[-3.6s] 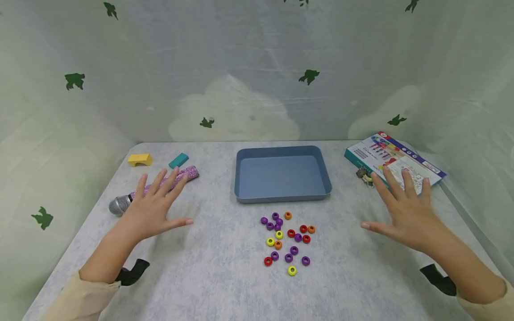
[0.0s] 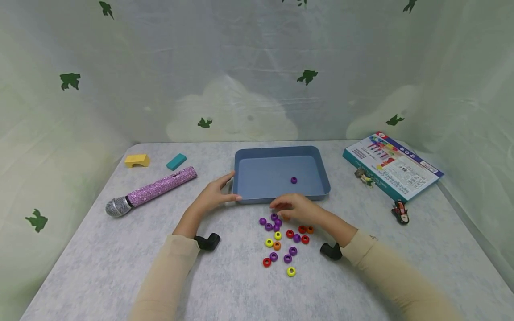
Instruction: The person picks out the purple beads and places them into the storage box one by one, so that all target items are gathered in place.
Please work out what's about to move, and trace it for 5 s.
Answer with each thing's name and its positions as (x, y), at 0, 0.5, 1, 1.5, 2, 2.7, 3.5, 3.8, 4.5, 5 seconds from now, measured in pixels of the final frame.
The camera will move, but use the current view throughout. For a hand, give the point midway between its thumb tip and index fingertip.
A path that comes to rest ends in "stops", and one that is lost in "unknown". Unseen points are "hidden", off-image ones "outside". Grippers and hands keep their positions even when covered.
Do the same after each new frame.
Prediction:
purple bead: (274, 217) (273, 213) (296, 184) (297, 187) (297, 192) stops
purple bead: (278, 223) (278, 223) (278, 223) (278, 223) (278, 223) (278, 200) (285, 183) (288, 185) (296, 189) (296, 189)
purple bead: (263, 221) (263, 221) (263, 221) (263, 221) (263, 221) (263, 221) (263, 221) (263, 221) (262, 220) (270, 195)
right hand: (266, 210) (264, 210) (285, 183) (281, 183) (267, 219) (269, 200) (276, 183) (268, 183) (253, 220) (261, 193)

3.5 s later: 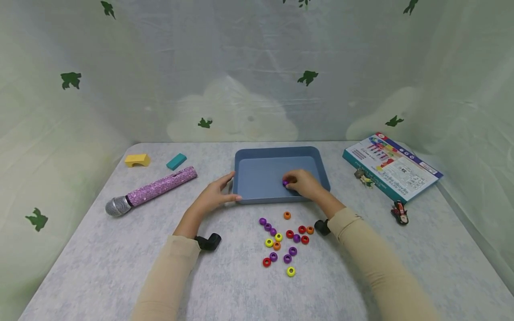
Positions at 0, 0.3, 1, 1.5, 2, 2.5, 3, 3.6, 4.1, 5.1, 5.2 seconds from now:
purple bead: (285, 184) (288, 185) (296, 190) stops
purple bead: (263, 221) (263, 221) (262, 220) (270, 195) (286, 183) (282, 187) stops
purple bead: (268, 226) (268, 226) (268, 226) (268, 226) (268, 226) (268, 226) (268, 226) (268, 212) (290, 179) (290, 185) (290, 185)
right hand: (276, 183) (268, 183) (253, 220) (261, 193) (277, 182) (272, 182) (256, 227) (260, 213) (281, 179) (265, 206) (264, 217)

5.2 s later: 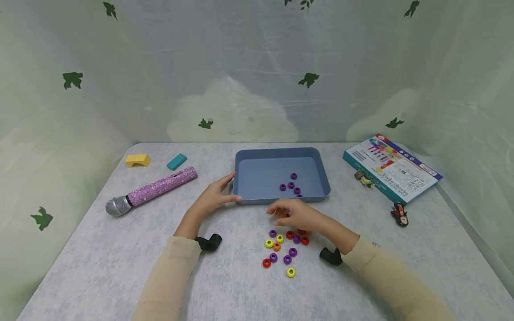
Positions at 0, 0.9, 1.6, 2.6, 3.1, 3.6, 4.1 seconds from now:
purple bead: (272, 234) (286, 184) (298, 184) stops
purple bead: (296, 239) (296, 239) (296, 239) (295, 242) (299, 201) (297, 177) (295, 181)
right hand: (264, 218) (278, 185) (288, 181) (287, 243) (291, 202) (288, 177) (285, 178)

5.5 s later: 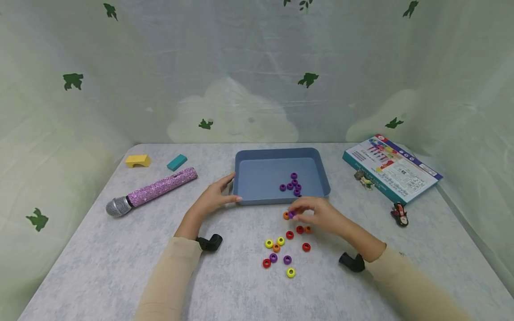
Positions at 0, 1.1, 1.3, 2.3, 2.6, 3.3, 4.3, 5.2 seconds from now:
purple bead: (292, 215) hidden hidden (287, 181) stops
purple bead: (288, 259) (288, 259) (288, 259) (286, 251) (290, 202) (299, 179) stops
purple bead: (273, 258) (273, 258) (273, 258) (273, 258) (273, 258) (273, 258) (273, 258) (278, 229)
right hand: (283, 215) (277, 177) (276, 188) (276, 251) (282, 203) (289, 178) (268, 249) (270, 227)

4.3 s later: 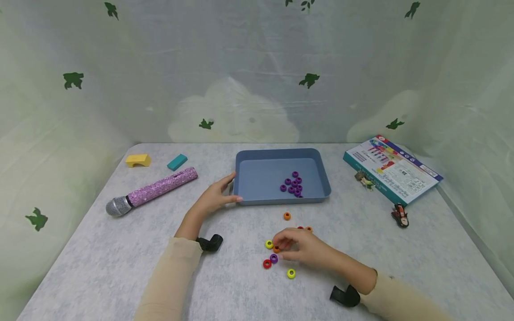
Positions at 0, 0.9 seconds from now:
purple bead: (274, 259) (279, 229)
right hand: (269, 249) (271, 228)

